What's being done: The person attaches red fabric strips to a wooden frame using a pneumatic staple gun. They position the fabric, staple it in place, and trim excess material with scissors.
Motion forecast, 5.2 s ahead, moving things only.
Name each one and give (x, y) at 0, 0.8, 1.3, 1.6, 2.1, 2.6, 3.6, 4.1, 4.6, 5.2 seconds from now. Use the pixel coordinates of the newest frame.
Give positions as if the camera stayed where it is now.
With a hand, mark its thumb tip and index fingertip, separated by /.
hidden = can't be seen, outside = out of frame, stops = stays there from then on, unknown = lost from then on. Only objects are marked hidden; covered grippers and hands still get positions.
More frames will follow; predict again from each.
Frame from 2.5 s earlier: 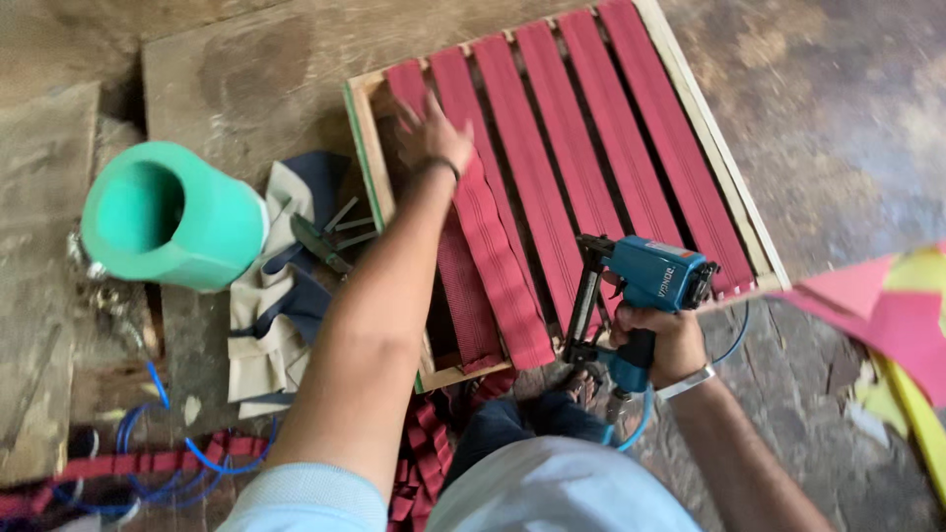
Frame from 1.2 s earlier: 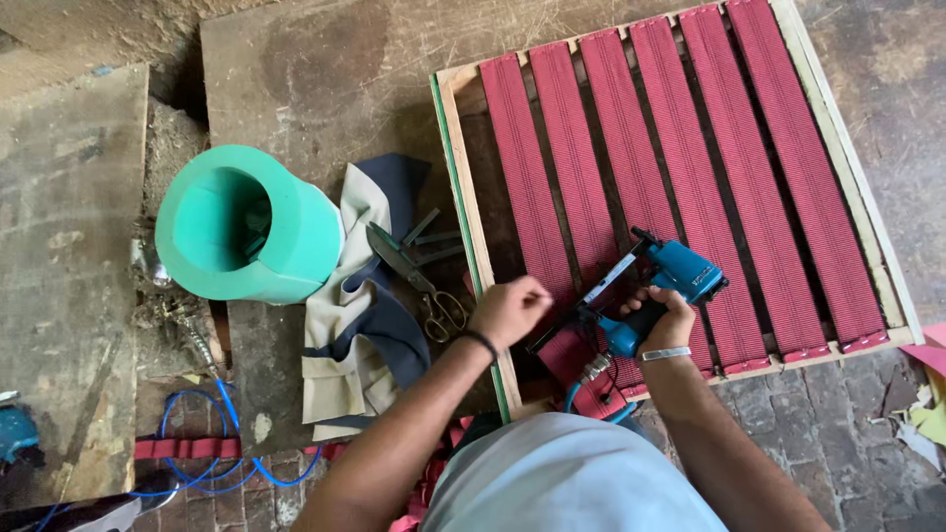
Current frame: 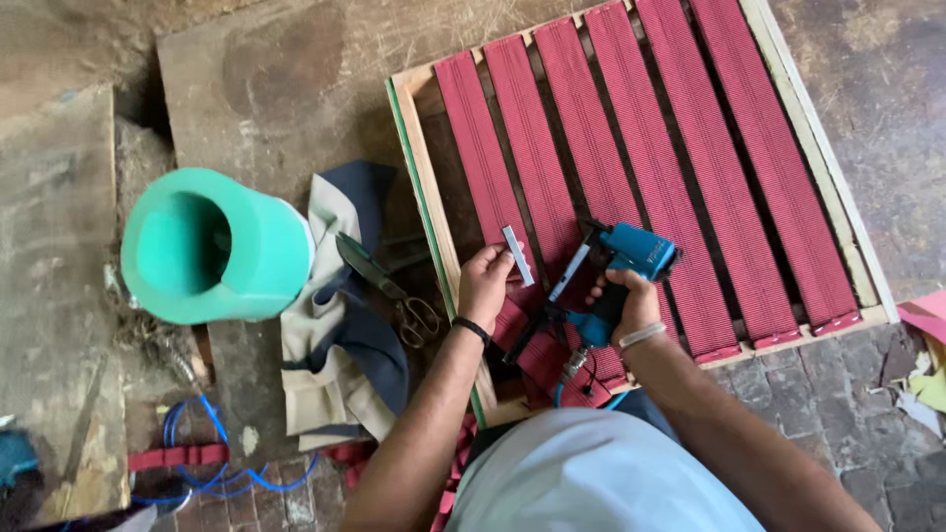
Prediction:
blue pneumatic staple gun: (609, 281) (661, 266) (673, 267) (668, 262) (671, 259) (664, 257) (782, 380) (785, 382) (771, 407) (807, 283)
long red webbing strap: (547, 355) (547, 355) (547, 355) (547, 355) (547, 355) (547, 355) (594, 347) (605, 343) (503, 379) (586, 430)
silver strip of staples: (517, 254) (630, 236) (622, 269) (608, 220) hidden hidden hidden hidden hidden hidden
left hand: (511, 256)/(522, 252) (621, 229)/(617, 218) (614, 260)/(611, 252) (605, 222)/(601, 218) (572, 317)/(581, 300) (604, 239)/(625, 280) (604, 290)/(610, 290) (591, 346)/(625, 328) (475, 320)/(480, 321) (572, 383)/(548, 382)
right hand: (615, 278)/(610, 279) (685, 267)/(654, 246) (692, 269)/(663, 248) (687, 272)/(657, 249) (694, 262)/(666, 238) (681, 258)/(651, 235) (771, 393)/(794, 403) (770, 387)/(797, 404) (752, 395)/(757, 415) (789, 315)/(812, 311)

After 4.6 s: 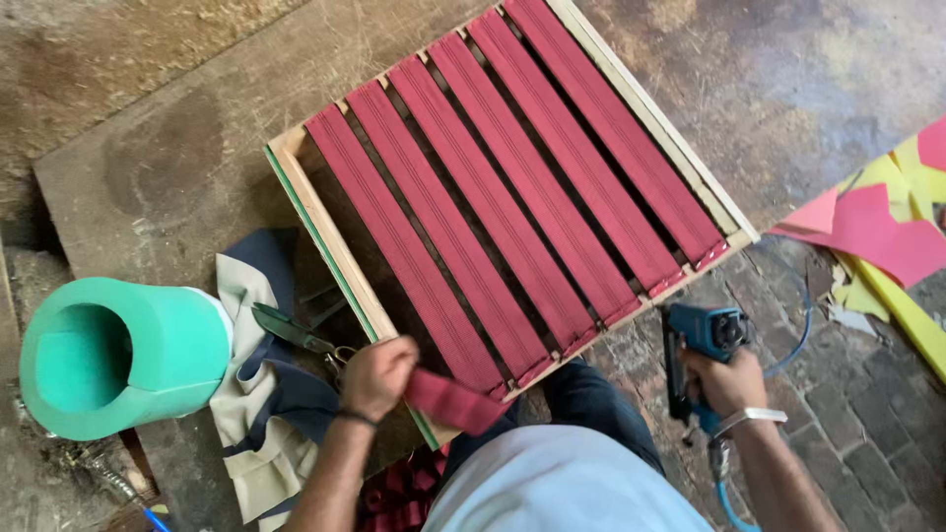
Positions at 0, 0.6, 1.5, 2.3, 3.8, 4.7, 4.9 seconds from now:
blue pneumatic staple gun: (701, 355) (705, 232) (668, 226) (696, 121) (706, 137) stops
wooden frame with red webbing: (510, 204) (564, 194) (523, 212) (544, 223) (488, 236) stops
long red webbing strap: (451, 402) (553, 427) hidden (542, 465) (690, 312) (685, 217) (635, 212)
left hand: (407, 354)/(413, 353) (520, 385)/(499, 390) (509, 395)/(489, 378) (650, 352)/(639, 357) (637, 248)/(645, 247) (624, 189)/(619, 186) (592, 170)/(591, 170)
right hand: (681, 349)/(690, 366) (695, 267)/(714, 256) (672, 267)/(663, 212) (673, 146)/(693, 112) (679, 273)/(680, 273) (699, 220)/(697, 199) (634, 201)/(634, 204)

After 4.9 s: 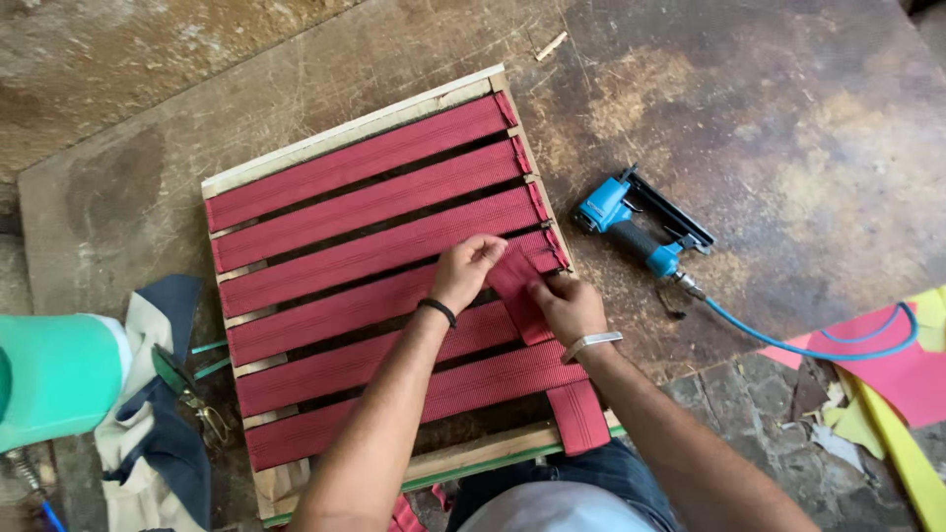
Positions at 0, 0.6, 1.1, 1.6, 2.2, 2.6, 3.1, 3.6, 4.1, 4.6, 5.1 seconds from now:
long red webbing strap: (532, 303) (537, 315) (527, 323) (536, 337) (517, 298) (516, 303) (524, 302) (533, 307) (527, 302) (503, 264) (507, 211)
left hand: (497, 248)/(500, 246) (499, 259)/(522, 256) (500, 270)/(514, 274) (494, 270)/(499, 267) (473, 171)/(475, 171) (470, 165)/(480, 163) (477, 176)/(496, 171) (479, 174)/(494, 173) (474, 171)/(487, 170) (453, 113)/(458, 107) (457, 75)/(458, 73)
right hand: (536, 289)/(543, 290) (538, 278)/(543, 290) (529, 281)/(547, 284) (551, 313)/(555, 297) (502, 200)/(513, 215) (506, 183)/(515, 191) (509, 177)/(506, 182) (505, 184)/(507, 190) (501, 182)/(506, 189) (487, 191)/(502, 189) (501, 121)/(519, 116)

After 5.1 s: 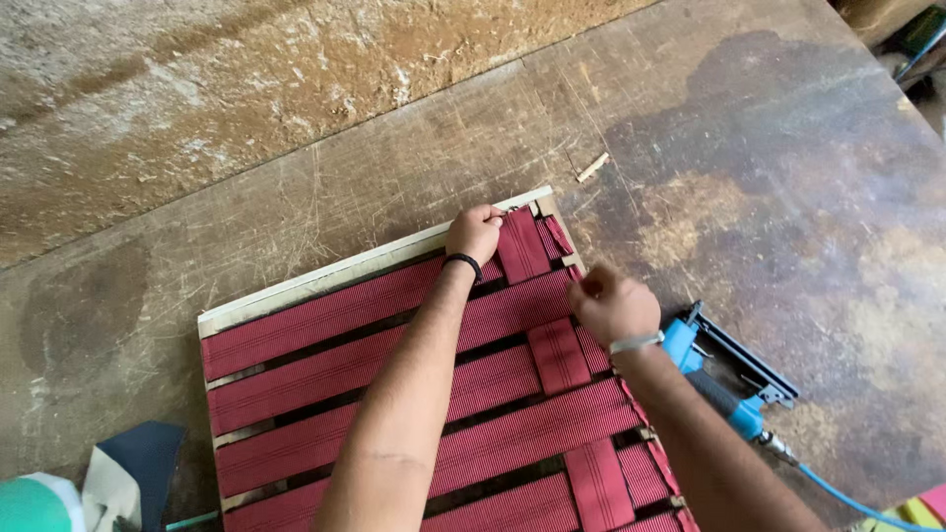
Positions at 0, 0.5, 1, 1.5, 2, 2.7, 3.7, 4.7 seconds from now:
blue pneumatic staple gun: (718, 377) (718, 377) (718, 377) (718, 377) (718, 377) (702, 358) (574, 197) (555, 211)
long red webbing strap: (569, 384) (563, 364) (561, 363) (564, 356) (559, 360) (566, 360) (579, 360) (590, 355)
left hand: (499, 219)/(499, 215) (499, 210)/(501, 199) (508, 208)/(496, 209) (496, 219)/(499, 198) (500, 226)/(506, 196) (508, 225)/(510, 201) (504, 205)/(505, 201) (477, 197)/(483, 184)
right hand: (563, 286)/(580, 278) (523, 212)/(538, 185) (520, 204)/(529, 193) (516, 189)/(530, 189) (516, 195)/(532, 194) (685, 399)/(714, 338) (557, 213)/(566, 217) (537, 226)/(541, 229)

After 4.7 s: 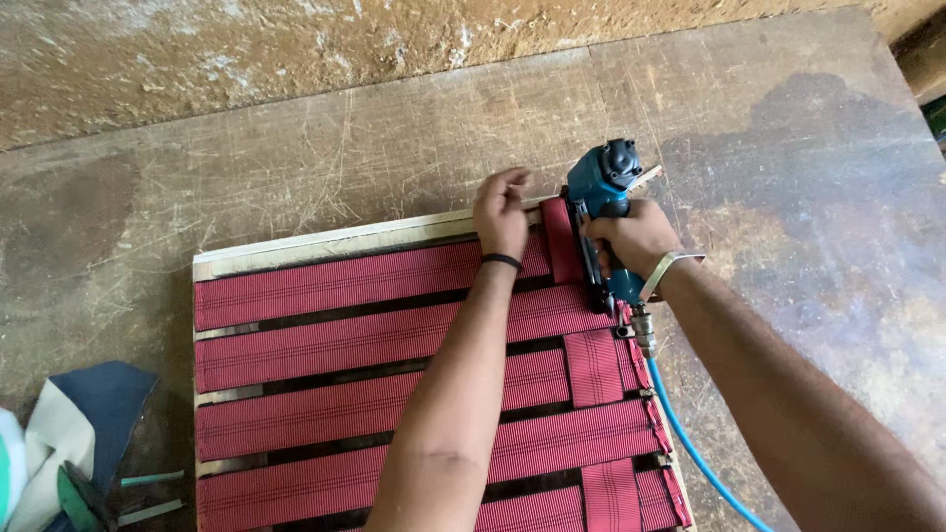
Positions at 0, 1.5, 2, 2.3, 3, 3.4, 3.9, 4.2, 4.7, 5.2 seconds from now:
blue pneumatic staple gun: (606, 219) (606, 239) (779, 387) (767, 462) stops
long red webbing strap: (593, 369) (593, 369) (593, 369) (593, 369) (584, 519) (582, 493) (569, 513) (541, 445) (545, 471) (566, 465)
left hand: (521, 188)/(532, 175) (511, 202)/(527, 176) (541, 285)/(547, 271) outside outside outside outside outside outside outside
right hand: (586, 231)/(591, 235) (600, 250)/(612, 259) (750, 419)/(778, 379) outside/(711, 514) outside outside outside outside outside outside

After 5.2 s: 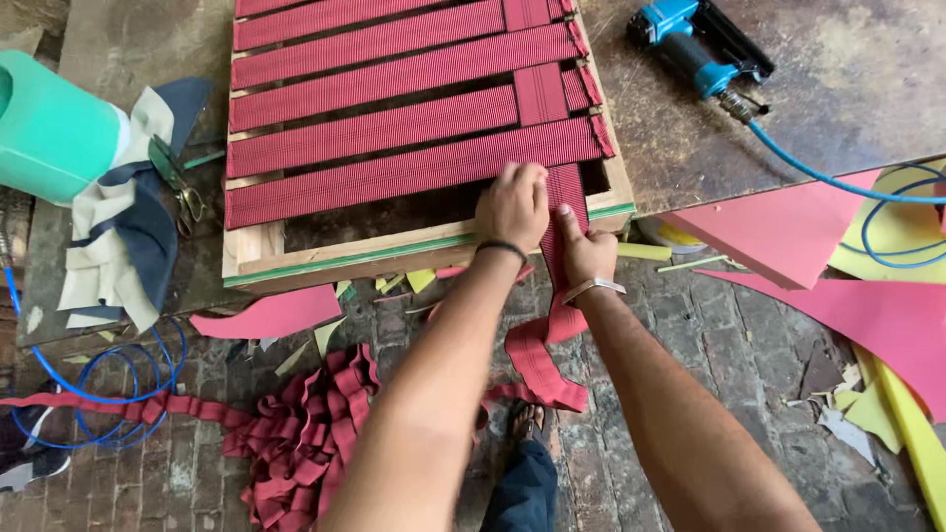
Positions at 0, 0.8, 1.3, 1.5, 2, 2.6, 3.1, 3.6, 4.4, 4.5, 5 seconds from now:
wooden frame with red webbing: (417, 96) (417, 96) (417, 96) (417, 96) (417, 96) (417, 96) (417, 96) (383, 119) (375, 98) (370, 93) (381, 113)
long red webbing strap: (562, 199) (567, 215) (566, 219) (566, 212) (562, 204) (560, 206) (562, 213) (548, 221) (548, 204) (541, 201) (554, 219)
left hand: (537, 177)/(537, 174) (536, 184)/(526, 174) (571, 257)/(566, 265) (578, 231)/(584, 237) (589, 231)/(589, 257) (580, 241)/(585, 280) (596, 278)/(583, 263) (580, 253)/(572, 256) (576, 249)/(578, 268) (577, 249)/(581, 281) (572, 257)/(573, 277)
right hand: (565, 207)/(565, 238) (576, 267)/(573, 286) (572, 269)/(564, 284) (573, 275)/(561, 282) (616, 287)/(623, 257) (598, 243)/(585, 144) (599, 247)/(580, 149) (589, 248)/(607, 154) (592, 242)/(604, 166) (592, 240)/(603, 164) (595, 252)/(609, 174)

